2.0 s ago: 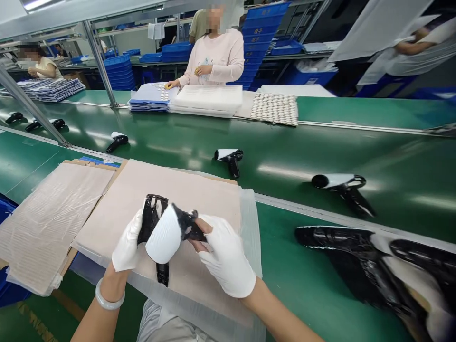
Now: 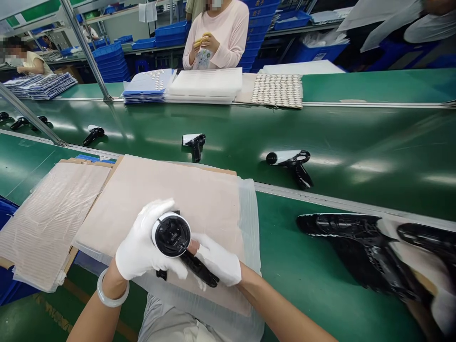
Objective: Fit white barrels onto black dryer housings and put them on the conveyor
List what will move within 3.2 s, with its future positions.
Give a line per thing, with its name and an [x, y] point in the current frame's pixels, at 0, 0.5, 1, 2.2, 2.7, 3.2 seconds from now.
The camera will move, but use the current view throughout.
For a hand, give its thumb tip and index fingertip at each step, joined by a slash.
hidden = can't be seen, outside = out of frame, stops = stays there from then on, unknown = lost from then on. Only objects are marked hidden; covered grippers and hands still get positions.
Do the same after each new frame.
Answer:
black and white dryer housing half: [167, 239] [187, 220] [189, 222] [188, 221] [191, 226] [193, 238]
white-barrel dryer housing half: [178, 239] [190, 230] [191, 236] [189, 238] [191, 244] [191, 256]
left hand: [185, 282]/[172, 203] [180, 247]/[160, 205] [169, 227]/[161, 205] [154, 219]/[159, 204] [200, 261]/[166, 205] [205, 275]/[170, 207]
right hand: [180, 234]/[183, 255] [211, 227]/[194, 262] [187, 285]/[188, 278] [183, 287]/[188, 275] unknown

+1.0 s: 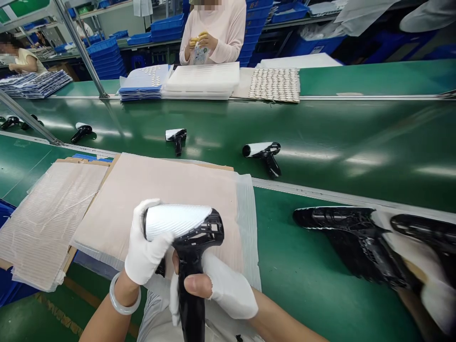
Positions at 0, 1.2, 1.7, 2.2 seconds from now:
black and white dryer housing half: [184, 219] [184, 218] [186, 222] [189, 235]
white-barrel dryer housing half: [187, 233] [185, 235] [186, 240] [186, 252]
left hand: [164, 225]/[156, 202] [149, 216]/[155, 201] [195, 257]/[161, 203] [200, 271]/[165, 204]

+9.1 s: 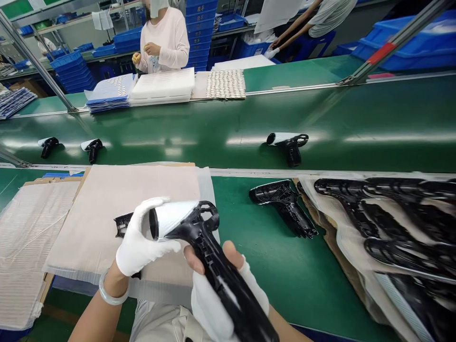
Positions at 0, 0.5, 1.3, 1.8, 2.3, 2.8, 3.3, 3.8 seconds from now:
black and white dryer housing half: [187, 218] [186, 218] [183, 221] [189, 223] [182, 231] [186, 242] [188, 244] [182, 234]
white-barrel dryer housing half: [190, 228] [189, 232] [183, 239] [187, 242] [180, 250] [178, 257] [179, 257] [175, 247]
left hand: [179, 244]/[161, 201] [169, 235]/[157, 200] [189, 245]/[157, 200] [161, 231]/[159, 200] [187, 260]/[157, 202] [194, 272]/[162, 202] [194, 272]/[163, 201] [192, 248]/[156, 197]
right hand: [225, 237]/[195, 267] [186, 283]/[176, 278] unknown

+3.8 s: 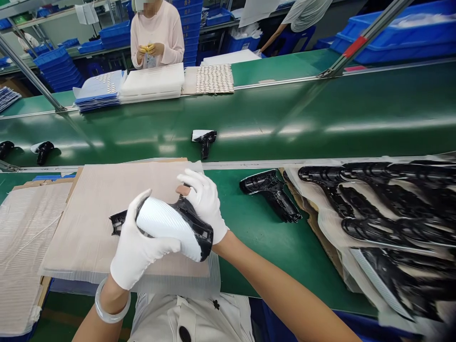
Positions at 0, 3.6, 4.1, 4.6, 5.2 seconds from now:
black and white dryer housing half: [175, 226] hidden [166, 216] [178, 216] [170, 230]
white-barrel dryer housing half: [266, 186] [266, 186] [269, 185] [199, 208] [178, 229]

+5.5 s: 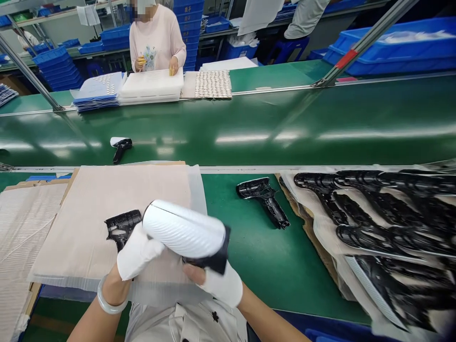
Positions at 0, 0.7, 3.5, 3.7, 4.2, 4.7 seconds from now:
black and white dryer housing half: [187, 224] [176, 213] [192, 233] [193, 231] [189, 227] [181, 233]
white-barrel dryer housing half: [187, 237] [183, 225] [179, 248] [180, 247] [179, 243] [171, 247]
left hand: [166, 240]/[176, 218] [166, 241]/[153, 200] [188, 264]/[162, 200] [189, 262]/[162, 200] [188, 256]/[159, 197] [182, 254]/[153, 195]
right hand: [182, 251]/[173, 248] [209, 254]/[182, 269] unknown

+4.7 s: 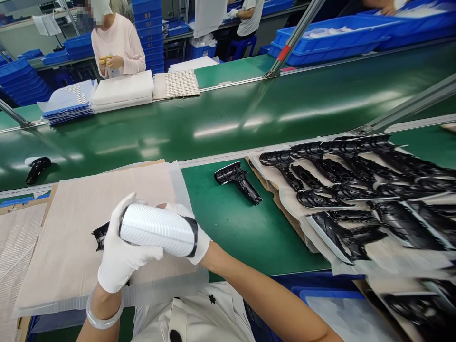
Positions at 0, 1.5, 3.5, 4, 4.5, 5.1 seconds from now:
black and white dryer housing half: [160, 225] [150, 226] [161, 136] stops
white-barrel dryer housing half: [157, 241] [150, 240] [162, 139] stops
black and white dryer housing half: [100, 237] [100, 237] hidden [134, 217] [139, 230] [162, 204]
white-barrel dryer housing half: [234, 177] [234, 177] [241, 169] [219, 173] [144, 226] [162, 215]
left hand: [163, 244]/[133, 196] [154, 223]/[136, 194] unknown

